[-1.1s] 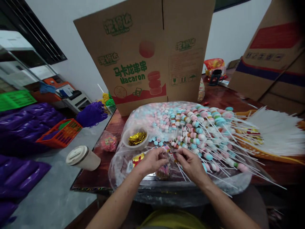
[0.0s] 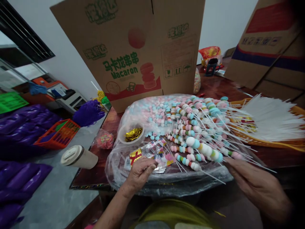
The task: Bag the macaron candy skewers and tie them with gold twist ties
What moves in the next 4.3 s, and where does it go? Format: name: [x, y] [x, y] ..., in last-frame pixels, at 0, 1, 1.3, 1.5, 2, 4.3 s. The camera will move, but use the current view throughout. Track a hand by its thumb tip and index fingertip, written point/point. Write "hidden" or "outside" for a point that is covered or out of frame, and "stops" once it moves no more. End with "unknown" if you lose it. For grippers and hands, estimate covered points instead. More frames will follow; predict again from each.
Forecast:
macaron candy skewer: [204, 149] [184, 166] [181, 174] [178, 178] [155, 186] [111, 187]
clear printed candy bag: [164, 160] [172, 165] [177, 174] [178, 178] [159, 185] [113, 180]
left hand: [154, 167]/[157, 169] [172, 174]/[169, 158] [185, 196]/[178, 181] [191, 202]/[186, 191] [177, 184]/[178, 158] [115, 169]/[120, 175]
right hand: [225, 170]/[215, 161] [211, 175]/[203, 176] unknown

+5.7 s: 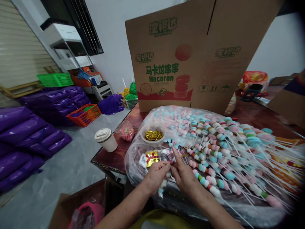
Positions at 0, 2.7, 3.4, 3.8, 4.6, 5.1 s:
macaron candy skewer: [207, 183] [207, 183] [207, 183] [230, 178] [207, 186] [211, 189]
clear printed candy bag: hidden [176, 157] [189, 176] [184, 168] [192, 183] [194, 191]
left hand: [172, 165]/[174, 171] [178, 151]/[177, 155] [184, 176]/[180, 185] [178, 172]/[180, 175] [192, 191]/[186, 181] [199, 215]/[191, 201]
right hand: [171, 167]/[172, 149] [255, 207]/[251, 200] [207, 175]/[211, 191] [252, 202]/[240, 193] [242, 200]/[228, 195] [248, 196]/[231, 191]

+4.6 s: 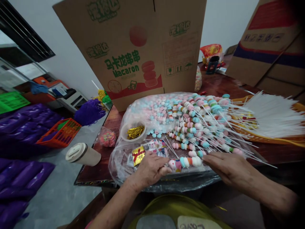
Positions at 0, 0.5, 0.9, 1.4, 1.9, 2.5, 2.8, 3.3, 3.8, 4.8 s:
macaron candy skewer: [186, 163] [188, 165] [185, 171] [192, 175] [190, 178] [184, 171] [183, 172] [180, 173] [178, 171] [155, 197]
clear printed candy bag: [173, 166] [175, 173] [175, 173] [179, 177] [181, 179] [177, 173] [177, 174] [177, 173] [180, 171] [162, 190]
left hand: [173, 174]/[169, 166] [180, 194]/[175, 182] [182, 189]/[174, 176] [190, 200]/[182, 179] [193, 204]/[192, 177] [177, 191]/[172, 179] [184, 196]/[175, 185] [188, 187]/[178, 174] [187, 187]/[182, 166] [170, 173]/[170, 181]
right hand: [213, 163]/[203, 164] [215, 160]/[203, 160] [211, 172]/[210, 178] [215, 172]/[214, 179] [210, 175]/[207, 181] [204, 166]/[204, 172] [207, 169]/[198, 170] [201, 174]/[194, 176] [191, 168]/[192, 172] [175, 165]/[178, 169]

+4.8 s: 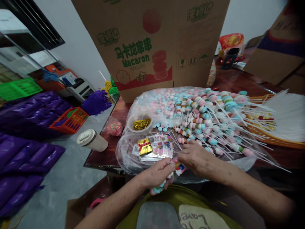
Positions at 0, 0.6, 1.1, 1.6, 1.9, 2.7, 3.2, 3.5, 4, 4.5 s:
macaron candy skewer: [162, 184] [153, 191] [131, 178] [124, 160] [121, 160] [122, 158] [127, 144] [134, 138] [147, 154] [142, 160]
clear printed candy bag: [167, 179] [154, 188] [133, 176] [124, 155] [121, 156] [122, 155] [127, 142] [134, 137] [147, 152] [142, 157]
gold twist tie: hidden hidden hidden hidden hidden hidden [138, 121] [146, 122] [160, 133] hidden
left hand: [176, 165]/[174, 172] [166, 168]/[169, 170] [147, 168]/[144, 175] [127, 153]/[131, 157] [121, 145]/[127, 149] [122, 143]/[127, 146] [127, 129]/[130, 130] [135, 124]/[136, 125] [151, 138]/[151, 139] [146, 144]/[146, 145]
right hand: [181, 158]/[184, 162] [159, 159]/[164, 164] [155, 165]/[151, 167] [136, 126]/[138, 123] [141, 124]/[143, 122] unknown

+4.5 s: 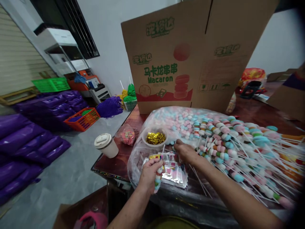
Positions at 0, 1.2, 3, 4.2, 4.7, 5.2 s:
macaron candy skewer: [158, 179] [178, 198] hidden hidden hidden hidden
macaron candy skewer: [232, 187] [232, 187] [232, 187] [232, 187] [241, 189] [219, 194]
clear printed candy bag: [159, 176] [179, 194] hidden hidden hidden hidden
clear printed candy bag: hidden hidden [179, 161] [211, 181] [206, 181] [207, 190]
left hand: [164, 161]/[163, 163] [185, 179]/[183, 170] [180, 154]/[178, 155] [203, 185]/[204, 190] [197, 185]/[199, 185] [205, 196]/[199, 184]
right hand: [174, 151]/[174, 151] [186, 179]/[187, 189] [261, 210]/[258, 199] [270, 203]/[260, 201] [302, 224]/[278, 211] [270, 211]/[257, 209]

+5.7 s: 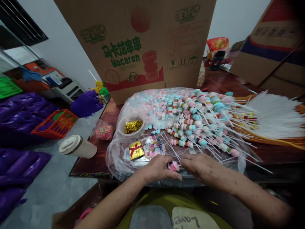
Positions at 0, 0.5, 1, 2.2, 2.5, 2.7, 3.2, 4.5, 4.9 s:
macaron candy skewer: [171, 166] [169, 167] [162, 167] [159, 160] [158, 159] [160, 161] [163, 160] [157, 168] hidden
clear printed candy bag: [171, 166] [170, 167] [163, 167] [162, 159] [161, 159] [162, 161] [164, 160] [160, 168] [158, 149]
left hand: [183, 181]/[176, 170] [177, 175]/[174, 168] [157, 183]/[161, 171] [164, 172]/[160, 165] [162, 162]/[159, 155] [163, 164]/[160, 157] [170, 172]/[165, 158] [170, 160]/[168, 162] [170, 148]/[163, 154]
right hand: [190, 166]/[187, 172] [181, 167]/[178, 171] [176, 164]/[180, 168] [182, 161]/[169, 162] [182, 163]/[168, 158] [183, 166]/[168, 162] [188, 157]/[180, 156] [175, 163]/[154, 155] [163, 156]/[157, 143]

